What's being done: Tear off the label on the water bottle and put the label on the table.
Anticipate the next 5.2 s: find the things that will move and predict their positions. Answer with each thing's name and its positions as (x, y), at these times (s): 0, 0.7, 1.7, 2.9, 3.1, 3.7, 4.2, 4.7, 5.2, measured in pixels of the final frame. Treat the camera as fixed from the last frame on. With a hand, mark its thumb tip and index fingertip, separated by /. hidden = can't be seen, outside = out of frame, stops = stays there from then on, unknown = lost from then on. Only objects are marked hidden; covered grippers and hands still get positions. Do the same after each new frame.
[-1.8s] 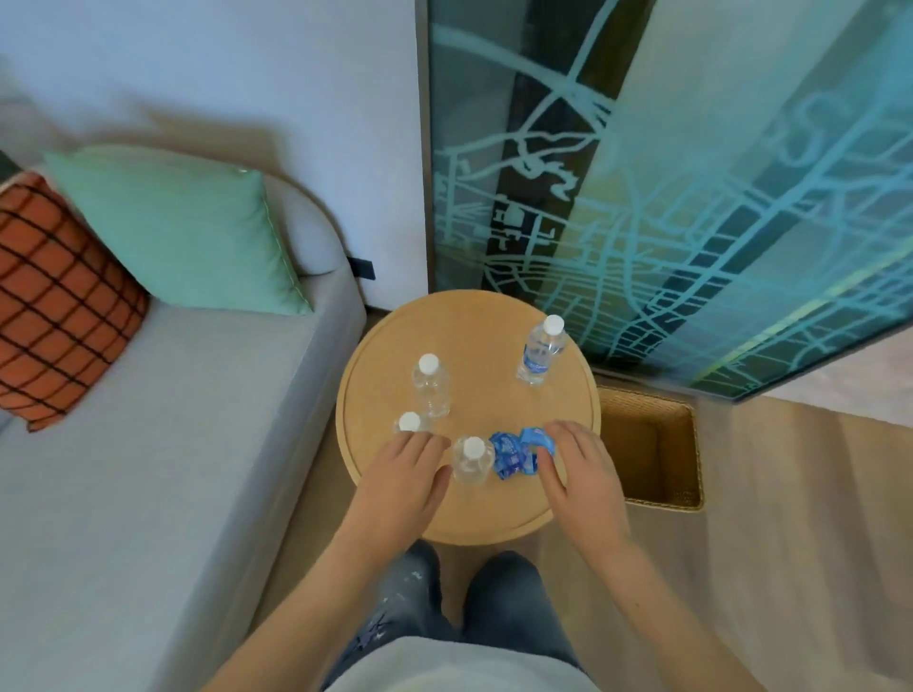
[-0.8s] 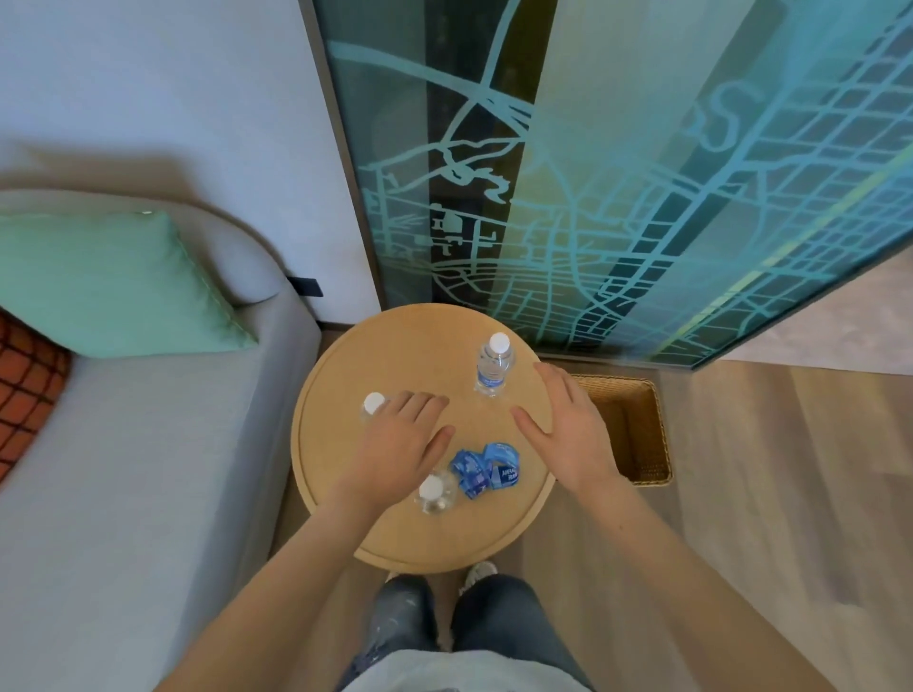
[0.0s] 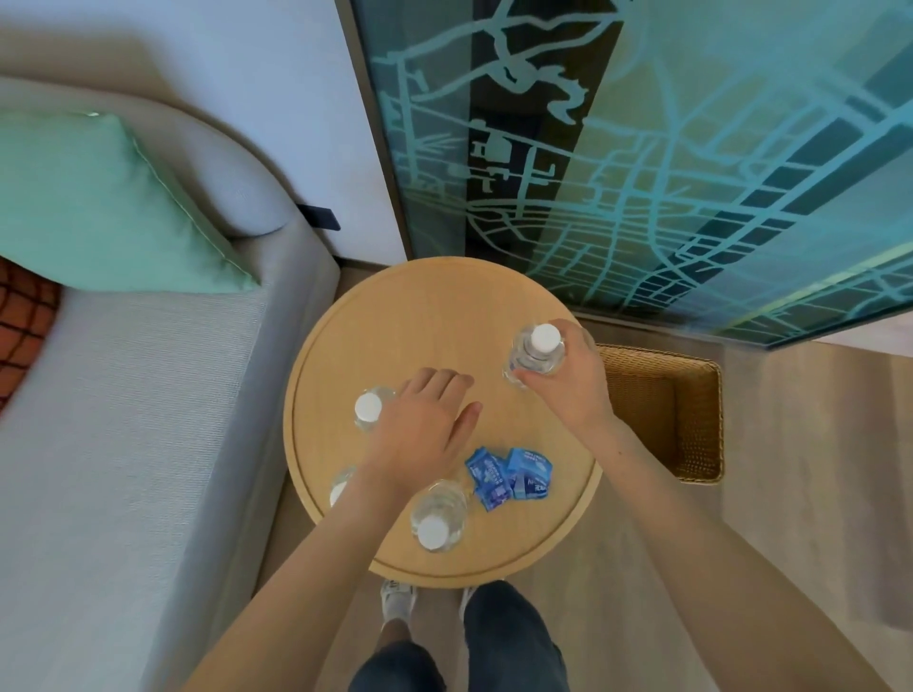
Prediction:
clear water bottle with white cap: (536, 352) (659, 391) (656, 662) (613, 679) outside outside (674, 678) (680, 590) (605, 559)
blue plastic bottle label: (546, 389) (634, 452) outside outside outside outside hidden outside outside
left hand: (475, 402)/(464, 390) (482, 434)/(486, 395) outside outside (402, 607)/outside (381, 441)/(385, 484) unknown
right hand: (515, 370)/(545, 328) (652, 433)/(771, 301) unknown

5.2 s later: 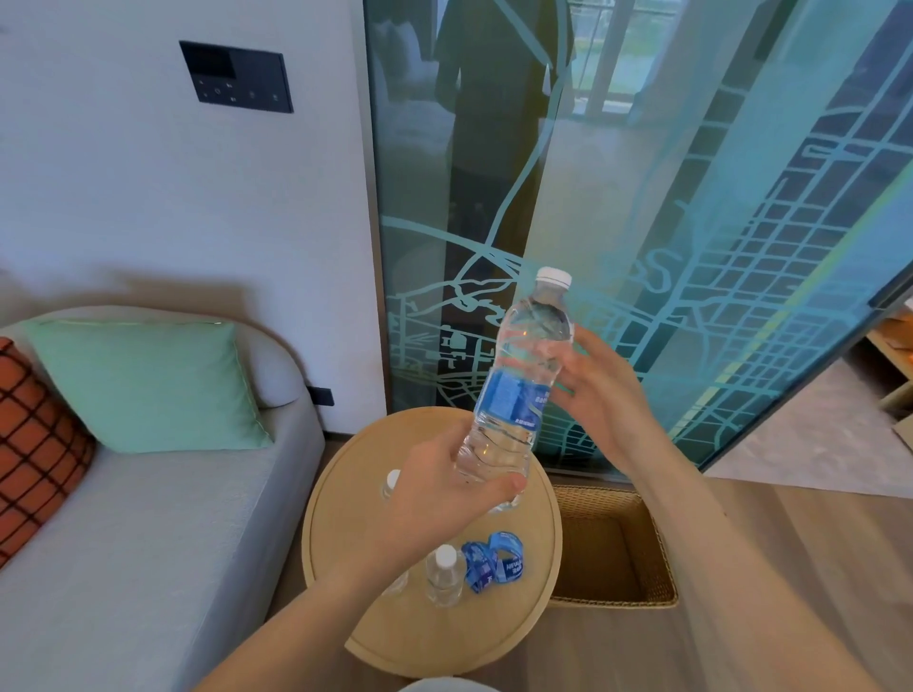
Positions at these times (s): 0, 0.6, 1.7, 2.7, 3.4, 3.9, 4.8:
clear water bottle with white cap: (518, 388) (521, 379) (498, 378) (490, 383) (447, 375) (440, 381) (454, 381)
blue plastic bottle label: (514, 399) (517, 392) (494, 393) (487, 392) (485, 396) (487, 405) (508, 422)
left hand: (517, 473)/(510, 437) (517, 471)/(514, 432) (498, 464)/(492, 424) (491, 465)/(488, 424) (459, 451)/(453, 414) (452, 442)/(441, 417) (460, 440)/(451, 425)
right hand: (553, 353)/(541, 328) (536, 373)/(491, 346) (512, 392)/(502, 363) (509, 396)/(502, 384) (520, 404)/(513, 404) (508, 410)/(496, 413) (524, 420)/(511, 427)

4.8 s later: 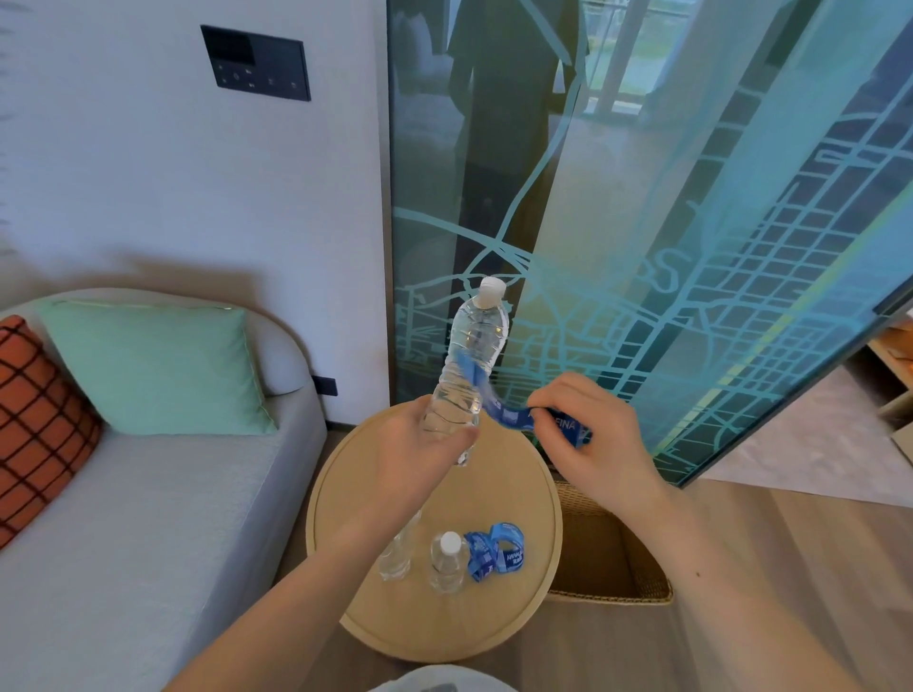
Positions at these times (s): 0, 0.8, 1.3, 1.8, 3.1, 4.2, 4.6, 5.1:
clear water bottle with white cap: (468, 370) (454, 382) (458, 436) (454, 439) (415, 323) (406, 424) (405, 433) (393, 437)
blue plastic bottle label: (516, 414) (535, 478) (490, 540) (456, 500) stops
left hand: (473, 427)/(464, 412) (461, 444)/(461, 424) (465, 493)/(456, 475) (463, 494)/(454, 478) (429, 381)/(429, 350) (411, 460)/(406, 440) (409, 468)/(404, 446) (389, 461)/(389, 433)
right hand: (538, 408)/(526, 414) (547, 459)/(541, 453) (497, 520)/(494, 512) (501, 508)/(499, 495) (481, 425)/(486, 408) (455, 480)/(459, 466) (449, 477)/(454, 466) (443, 469)/(453, 456)

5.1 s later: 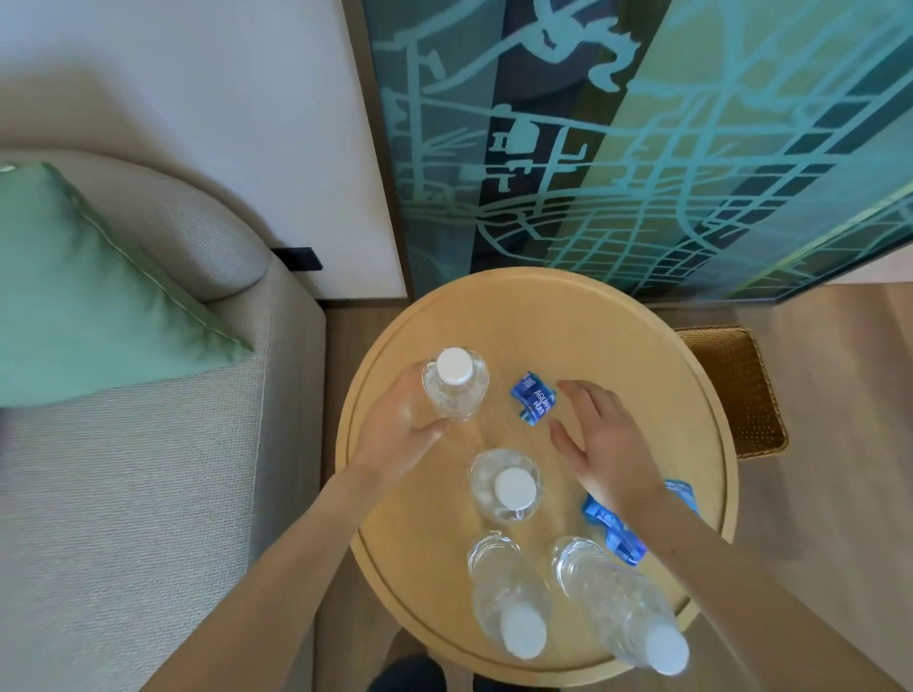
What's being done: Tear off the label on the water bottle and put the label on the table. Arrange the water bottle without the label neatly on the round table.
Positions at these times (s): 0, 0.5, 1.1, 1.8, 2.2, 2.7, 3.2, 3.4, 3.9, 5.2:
clear water bottle with white cap: (455, 382) (457, 383) (457, 383) (457, 383) (457, 383) (457, 383) (457, 383) (457, 383) (458, 386) (580, 240)
blue plastic bottle label: (534, 398) (534, 398) (536, 402) (621, 509) (624, 502) stops
clear water bottle with white cap: (506, 484) (506, 484) (506, 484) (506, 484) (506, 484) (506, 484) (506, 484) (506, 484) (500, 479) (628, 305)
left hand: (455, 418)/(441, 367) (424, 495)/(425, 468) (432, 489)/(426, 473) (443, 503)/(428, 482) (443, 513)/(426, 488) (445, 538)/(432, 487) (397, 438)/(405, 393) (426, 422)/(441, 325) (448, 438)/(476, 351) (574, 261)/(617, 208)
right hand: (557, 421)/(564, 390) (561, 443)/(565, 405) (541, 426)/(533, 391) (641, 541)/(645, 488) (680, 561)/(677, 486) (672, 506)/(679, 430) (481, 488)/(515, 413) (464, 491)/(523, 414) (478, 527)/(512, 442) (601, 286)/(672, 295)

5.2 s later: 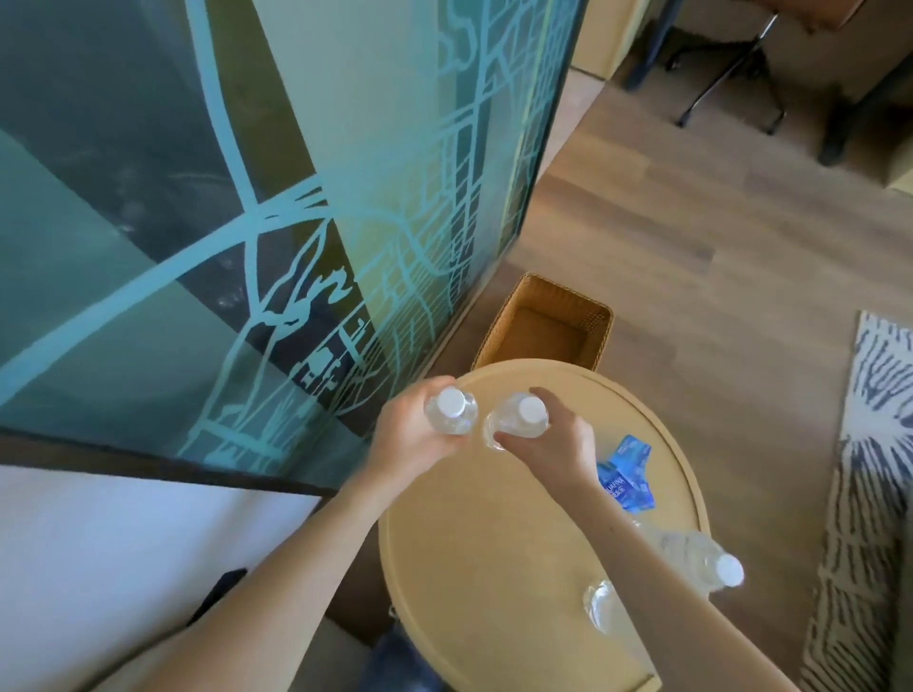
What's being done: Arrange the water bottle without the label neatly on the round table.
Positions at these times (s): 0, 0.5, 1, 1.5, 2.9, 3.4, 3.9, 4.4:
clear water bottle with white cap: (451, 411) (475, 381) stops
clear water bottle with white cap: (516, 419) (523, 404) stops
clear water bottle with white cap: (611, 611) (611, 611) (611, 611) (611, 611) (589, 603) (463, 477) (462, 431) (457, 433)
clear water bottle with white cap: (688, 559) (688, 559) (688, 559) (688, 559) (678, 569) (557, 493) (525, 455) (518, 454)
left hand: (472, 439)/(457, 386) (489, 405)/(477, 349) (488, 409)/(483, 350) (532, 477)/(512, 426) (645, 664)/(605, 598) (489, 514)/(462, 462) (481, 452)/(458, 405) (476, 456)/(457, 408)
right hand: (497, 432)/(527, 389) (501, 408)/(536, 381) (500, 407)/(539, 374) (601, 482)/(625, 427) (678, 603)/(676, 527) (542, 522)/(559, 459) (507, 474)/(535, 427) (500, 473)/(525, 426)

